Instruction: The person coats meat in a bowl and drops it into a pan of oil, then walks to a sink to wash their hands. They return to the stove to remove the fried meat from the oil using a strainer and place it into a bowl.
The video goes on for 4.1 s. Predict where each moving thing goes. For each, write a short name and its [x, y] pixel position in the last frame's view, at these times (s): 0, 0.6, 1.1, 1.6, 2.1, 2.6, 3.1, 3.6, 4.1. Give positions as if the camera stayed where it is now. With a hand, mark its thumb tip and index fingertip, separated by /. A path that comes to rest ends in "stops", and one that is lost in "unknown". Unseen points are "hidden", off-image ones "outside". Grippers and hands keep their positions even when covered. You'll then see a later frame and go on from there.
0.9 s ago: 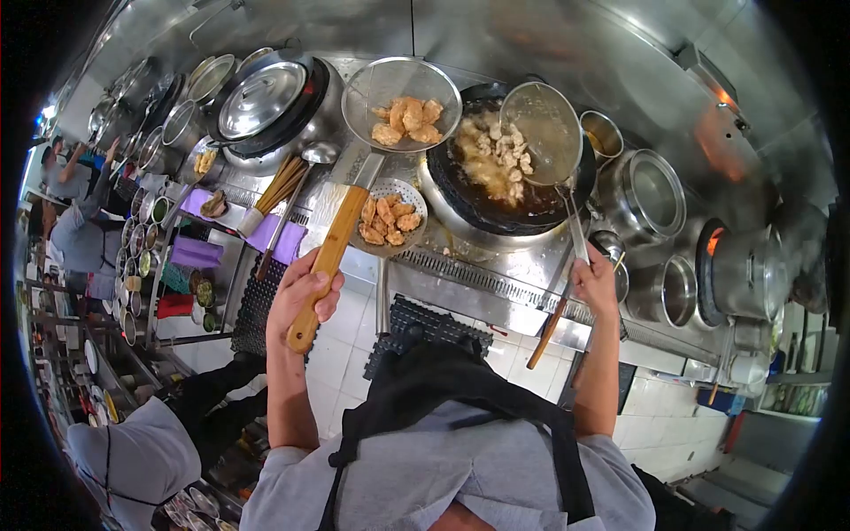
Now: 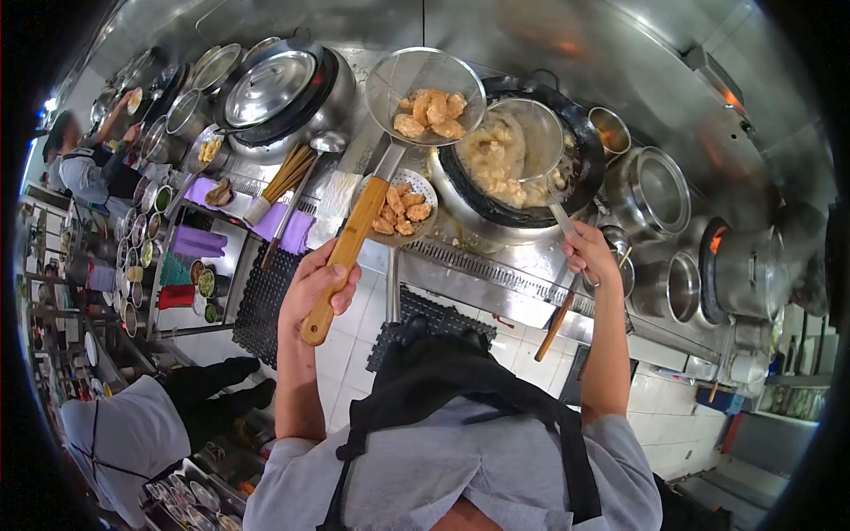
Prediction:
mesh strainer with wooden handle: [422, 101] [431, 108] [447, 107] [441, 105] [432, 109] [437, 110] [447, 111] [456, 110] [495, 117]
mesh skimmer with wire handle: [521, 142] [549, 138] [567, 146] [537, 140] [551, 154] [537, 156] [550, 139] [566, 158] [607, 131]
batch of golden fried meat pieces: [430, 114] [435, 124] [452, 122] [447, 120] [438, 124] [443, 125] [450, 127] [470, 125] [499, 127]
left hand: [344, 268]/[358, 246] [364, 268]/[373, 247] [372, 271]/[384, 248] [365, 270]/[377, 247] [356, 271]/[369, 250] [357, 273]/[371, 249] [374, 272]/[385, 250] [385, 261]/[396, 240] [422, 288]/[434, 268]
right hand: [568, 236]/[560, 232] [589, 252]/[582, 243] [602, 258]/[599, 242] [582, 255]/[585, 235] [573, 261]/[567, 248] [572, 256]/[565, 248] [593, 265]/[586, 258] [599, 285]/[595, 267] [623, 263]/[629, 242]

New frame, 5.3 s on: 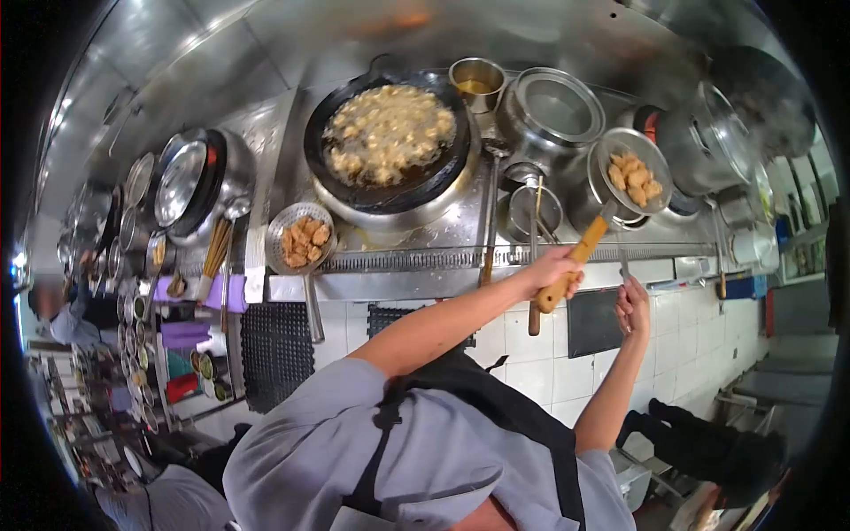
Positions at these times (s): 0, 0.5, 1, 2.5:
perforated steel ladle: [300, 239] [300, 239] [271, 213] [259, 206]
batch of browned fried meat pieces: [304, 242] [304, 242] [263, 216] hidden
left hand: [584, 266]/[588, 261] [319, 300]/[305, 291] [272, 324]/[272, 309] [267, 291]/[269, 289]
right hand: [627, 279]/[624, 278] [660, 291]/[659, 288] [594, 271]/[600, 251] [576, 253]/[573, 254]

